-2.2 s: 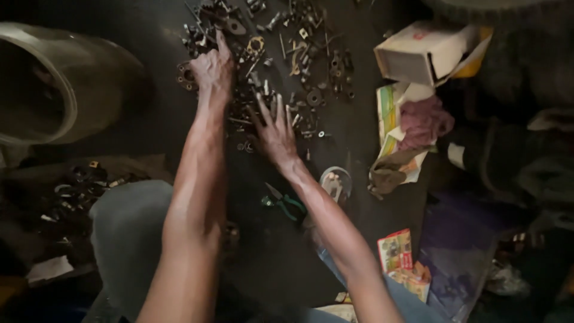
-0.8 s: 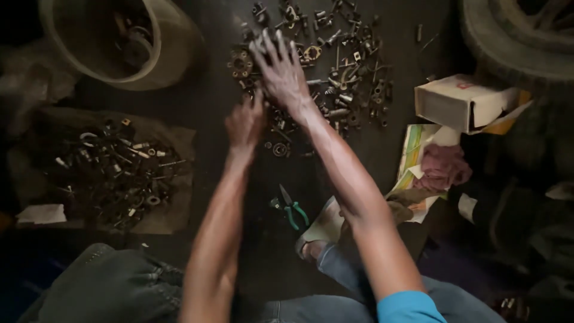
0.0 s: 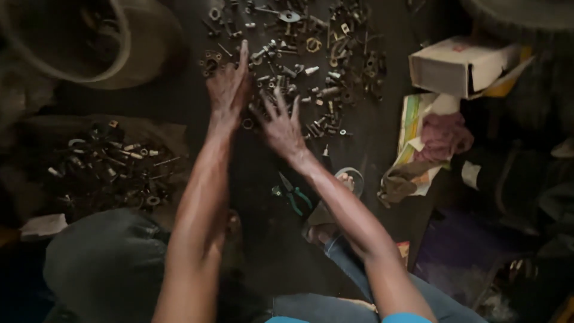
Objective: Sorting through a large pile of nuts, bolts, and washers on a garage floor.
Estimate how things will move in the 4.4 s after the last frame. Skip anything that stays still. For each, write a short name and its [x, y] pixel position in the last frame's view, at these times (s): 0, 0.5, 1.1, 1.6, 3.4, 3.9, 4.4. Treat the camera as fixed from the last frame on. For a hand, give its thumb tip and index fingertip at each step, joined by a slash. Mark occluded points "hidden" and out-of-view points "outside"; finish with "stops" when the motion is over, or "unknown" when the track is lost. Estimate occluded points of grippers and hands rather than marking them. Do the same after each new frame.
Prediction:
pile of loose nuts, bolts and washers: [296, 63] [305, 87] [296, 69] [297, 68] [299, 53] stops
left hand: [250, 74]/[240, 42] [266, 70]/[274, 45] [272, 98]/[280, 78] [271, 97]/[281, 83] unknown
right hand: [260, 129]/[254, 104] [299, 190]/[285, 184] [283, 104]/[308, 77] [323, 73]/[345, 52] [385, 83]/[388, 75] [357, 87]/[358, 83] [379, 58]/[394, 52]

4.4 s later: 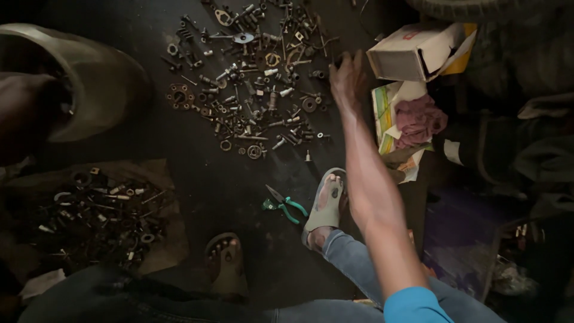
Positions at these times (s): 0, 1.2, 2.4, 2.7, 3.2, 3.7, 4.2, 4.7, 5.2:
pile of loose nuts, bolts and washers: [256, 76] [256, 76] [256, 76] [256, 76] [256, 76] [256, 76] [256, 76] [240, 102] [247, 92]
handful of dark flat metal parts: hidden hidden [256, 104] [227, 108] [215, 99] [218, 88] [154, 93] [171, 100] [229, 96]
right hand: [331, 65]/[344, 57] [322, 97]/[325, 88] [279, 86]/[276, 79] [245, 53]/[259, 37] [282, 63]/[290, 59] [275, 81]/[273, 68] [279, 90]/[293, 61] [252, 115]/[234, 95] [240, 108]/[237, 90]

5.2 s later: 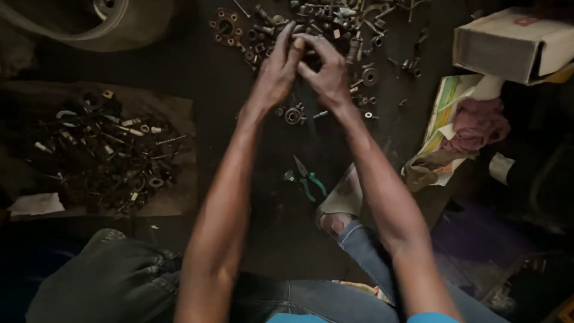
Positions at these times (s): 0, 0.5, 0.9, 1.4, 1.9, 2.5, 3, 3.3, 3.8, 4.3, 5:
pile of loose nuts, bolts and washers: [318, 45] [318, 45] [318, 45] [318, 45] [323, 34] [328, 30] [326, 35] [327, 38] [324, 39] [321, 30] [330, 22]
handful of dark flat metal parts: [292, 40] [289, 42] [234, 28] [240, 36] [247, 38] [254, 42] [255, 35] [255, 34] [257, 32] [260, 30] outside
left hand: [297, 42]/[290, 22] [291, 42]/[290, 28] [241, 25]/[239, 16] [252, 29]/[246, 21] [260, 35]/[254, 25] [267, 38]/[261, 29] [266, 32]/[257, 21] [268, 31]/[258, 20] [269, 31]/[262, 19] [272, 31]/[260, 18] outside
right hand: [299, 58]/[303, 35] [336, 24]/[339, 24] [434, 2]/[439, 3] outside [281, 62]/[285, 20] [320, 11]/outside [307, 69]/[295, 39] [344, 25]/outside [316, 59]/[352, 21] [328, 73]/[337, 48] [370, 101]/[345, 90]

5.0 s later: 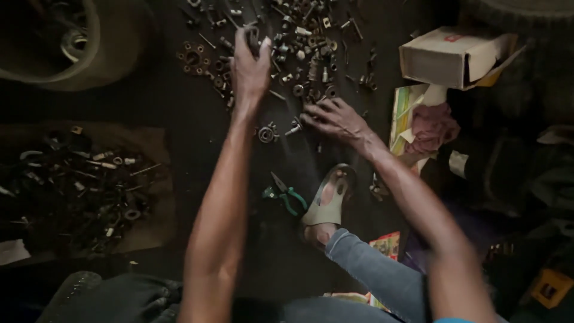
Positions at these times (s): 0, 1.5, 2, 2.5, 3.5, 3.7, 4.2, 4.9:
pile of loose nuts, bolts and washers: [283, 58] [291, 47] [292, 45] [296, 42] [278, 38] [278, 38] [285, 52] [285, 60]
handful of dark flat metal parts: [254, 39] [241, 52] [242, 50] [248, 52] [256, 59] [253, 62] [236, 68] [228, 64]
left hand: [265, 41]/[253, 27] [251, 50]/[240, 43] [253, 49]/[240, 40] [257, 55]/[253, 42] [249, 44]/[270, 61] [255, 56]/[264, 62] [248, 66]/[249, 63] [239, 59]/[242, 59]
right hand: [326, 122]/[303, 114] [324, 86]/[312, 58] [316, 82]/[300, 64] [288, 90]/[287, 62] [264, 100]/[261, 40] [263, 96]/[261, 46] [273, 95]/[279, 56] [332, 72]/[338, 51]

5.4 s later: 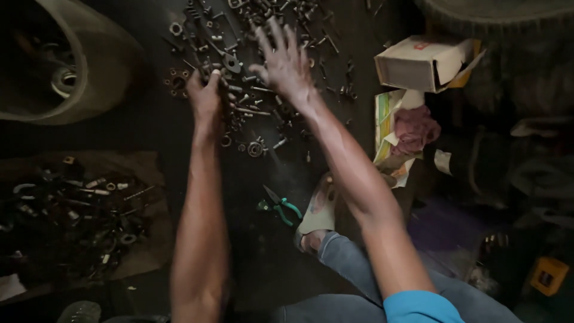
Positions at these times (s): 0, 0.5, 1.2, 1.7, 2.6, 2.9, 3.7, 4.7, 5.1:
pile of loose nuts, bolts and washers: [265, 67] [265, 69] [265, 69] [271, 70] [266, 79] [266, 79] [265, 74] [234, 60] [234, 60]
handful of dark flat metal parts: [205, 76] [214, 72] [214, 70] [219, 72] [216, 70] [214, 69] [215, 71] [247, 67] [259, 57]
left hand: [218, 69]/[219, 65] [225, 66]/[228, 68] [223, 66]/[227, 65] [228, 67]/[231, 66] [225, 66]/[229, 63] [223, 66]/[226, 62] [224, 69]/[228, 64] [247, 56]/[251, 55] [259, 53]/[252, 43]
right hand: [253, 67]/[263, 25] [309, 83]/[313, 60] [304, 72]/[307, 53] [234, 137]/[231, 121] [222, 162]/[221, 140] [212, 156]/[218, 141] [247, 125]/[249, 104] [257, 82]/[257, 68] [261, 71]/[254, 63]

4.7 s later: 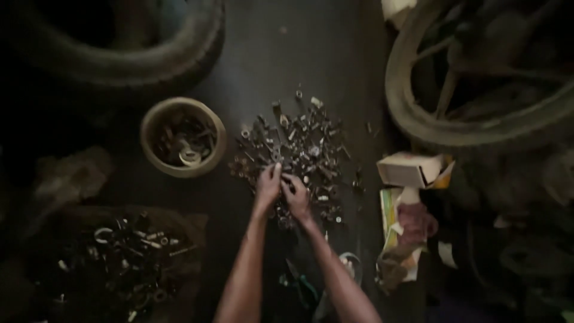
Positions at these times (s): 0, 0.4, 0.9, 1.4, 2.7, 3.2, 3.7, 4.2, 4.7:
handful of dark flat metal parts: [276, 172] [287, 166] [285, 165] [284, 166] [293, 163] [288, 154] [290, 156] [286, 157] [281, 157]
left hand: [278, 165]/[279, 165] [289, 163]/[283, 157] [287, 161]/[286, 160] [286, 162]/[281, 159] [290, 172]/[284, 155] [280, 159]/[276, 156] [274, 157]/[271, 156] [265, 155]/[268, 155] [272, 157]/[275, 156]
right hand: [283, 183]/[284, 174] [287, 176]/[281, 170] [286, 172]/[281, 166] [284, 171]/[278, 169] [309, 152]/[301, 154] [309, 144]/[299, 141] [315, 144]/[310, 139] [307, 148]/[302, 139] [295, 154]/[288, 150]

